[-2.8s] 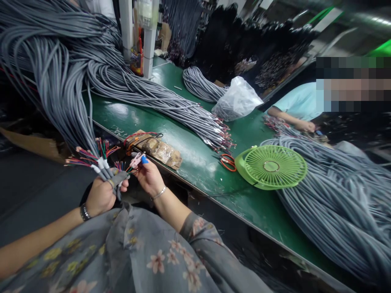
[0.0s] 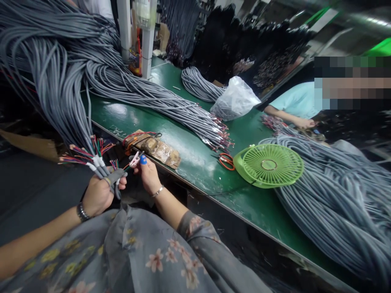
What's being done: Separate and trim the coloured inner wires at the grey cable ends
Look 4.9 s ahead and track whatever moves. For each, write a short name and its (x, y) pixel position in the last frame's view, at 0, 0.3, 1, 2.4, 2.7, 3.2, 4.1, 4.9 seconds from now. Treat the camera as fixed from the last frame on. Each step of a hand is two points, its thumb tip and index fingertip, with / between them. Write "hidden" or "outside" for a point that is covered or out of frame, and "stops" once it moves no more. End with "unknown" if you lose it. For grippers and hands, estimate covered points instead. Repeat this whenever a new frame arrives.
bunch of grey cables with coloured wire ends: (101, 169) (105, 169) (100, 173) (104, 179) (105, 180) (109, 181) (106, 170) (106, 178)
left hand: (128, 172)/(121, 174) (130, 172)/(121, 172) (125, 178)/(120, 177) (128, 181)/(120, 183) (128, 183)/(122, 185) (132, 188)/(125, 188) (133, 174)/(125, 175) (131, 181)/(124, 182)
right hand: (138, 151)/(132, 164) (137, 148)/(133, 158) (141, 149)/(135, 160) (122, 177)/(131, 179) (121, 179)/(129, 178) (123, 177)/(131, 179) (140, 148)/(132, 162) (142, 158)/(137, 169)

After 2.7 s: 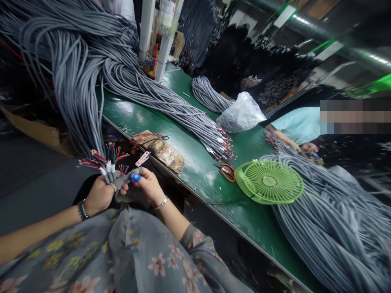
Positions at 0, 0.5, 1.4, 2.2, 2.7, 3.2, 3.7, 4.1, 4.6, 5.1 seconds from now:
bunch of grey cables with coloured wire ends: (109, 175) (113, 176) (113, 164) (111, 173) (116, 183) (108, 192) (44, 189) (90, 186) (111, 183) (116, 182)
left hand: (132, 181)/(124, 182) (135, 186)/(127, 185) (139, 173)/(129, 172) (134, 179)/(127, 179) (136, 190)/(128, 190) (134, 200)/(124, 195) (80, 185)/(69, 199) (117, 191)/(118, 183) (132, 189)/(126, 191) (129, 194)/(120, 198)
right hand: (126, 175)/(132, 176) (128, 174)/(133, 177) (147, 147)/(136, 160) (146, 158)/(140, 168) (127, 185)/(130, 183) (129, 179)/(131, 182) (151, 179)/(147, 178) (128, 189)/(129, 198) (124, 185)/(127, 191) (135, 175)/(138, 173)

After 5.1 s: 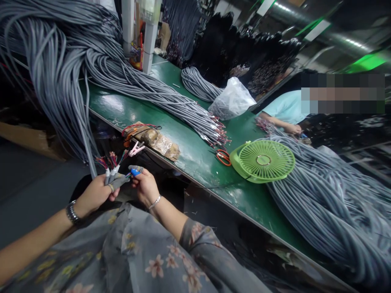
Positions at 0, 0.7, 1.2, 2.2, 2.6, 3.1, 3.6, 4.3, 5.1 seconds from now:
bunch of grey cables with coloured wire ends: (111, 177) (107, 171) (99, 168) (109, 171) (105, 173) (112, 173) (113, 168) (108, 167) (110, 154)
left hand: (125, 187)/(117, 192) (127, 180)/(120, 183) (122, 171)/(115, 175) (126, 178)/(121, 184) (127, 176)/(119, 185) (125, 185)/(120, 191) (132, 177)/(122, 184) (133, 173)/(121, 182) (133, 163)/(122, 169)
right hand: (130, 168)/(133, 167) (115, 173)/(122, 172) (118, 169)/(124, 172) (115, 170)/(121, 170) (137, 158)/(140, 162) (116, 170)/(126, 173) (120, 171)/(126, 169) (123, 159)/(131, 166) (140, 139)/(126, 148)

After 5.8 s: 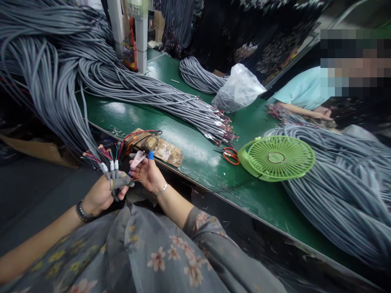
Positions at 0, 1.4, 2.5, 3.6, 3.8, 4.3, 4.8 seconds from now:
bunch of grey cables with coloured wire ends: (112, 172) (106, 175) (107, 176) (107, 174) (107, 180) (113, 182) (111, 181)
left hand: (133, 180)/(126, 184) (133, 180)/(124, 184) (133, 180)/(126, 184) (133, 178)/(125, 183) (132, 182)/(125, 189) stops
right hand: (144, 146)/(133, 159) (140, 147)/(132, 159) (144, 146)/(134, 159) (142, 147)/(131, 163) (132, 171)/(131, 175) (124, 181)/(129, 181) (124, 176)/(131, 178)

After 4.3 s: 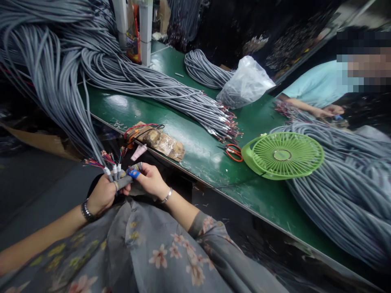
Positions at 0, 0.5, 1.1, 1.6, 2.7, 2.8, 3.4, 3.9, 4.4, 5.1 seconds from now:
bunch of grey cables with coloured wire ends: (114, 174) (112, 173) (107, 171) (109, 172) (110, 162) (112, 162) (105, 165) (109, 163) (102, 167) (108, 163)
left hand: (136, 180)/(127, 185) (135, 178)/(126, 184) (131, 175)/(123, 179) (132, 175)/(124, 180) (135, 168)/(127, 170) (136, 168)/(129, 171) (131, 169)/(123, 172) (132, 169)/(126, 172) (127, 172)/(119, 173) (131, 168)/(125, 171)
right hand: (125, 173)/(130, 174) (125, 168)/(132, 171) (130, 162)/(134, 168) (122, 170)/(133, 173) (140, 139)/(134, 151) (140, 139)/(134, 150) (139, 143)/(137, 153) (140, 139)/(134, 150) (139, 142)/(136, 152) (140, 140)/(133, 149)

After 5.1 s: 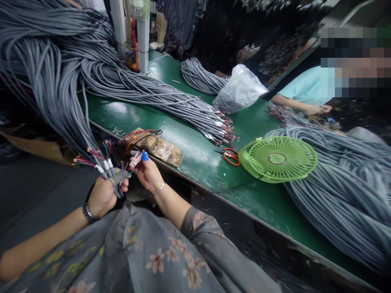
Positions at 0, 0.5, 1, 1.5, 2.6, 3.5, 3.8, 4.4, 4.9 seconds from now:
bunch of grey cables with coloured wire ends: (106, 170) (107, 179) (106, 176) (108, 174) (109, 178) (101, 175) (107, 180) (108, 180) (106, 178)
left hand: (129, 174)/(124, 177) (133, 183)/(125, 187) (129, 181)/(124, 182) (130, 181)/(125, 183) (129, 183)/(125, 186) (125, 178)/(118, 181) (130, 184)/(123, 187) (130, 185)/(123, 191) (128, 182)/(122, 184)
right hand: (139, 146)/(132, 155) (122, 176)/(130, 176) (129, 173)/(133, 174) (122, 177)/(132, 178) (122, 177)/(132, 179) (125, 173)/(134, 179) (118, 172)/(131, 175) (129, 160)/(136, 170) (118, 176)/(130, 177)

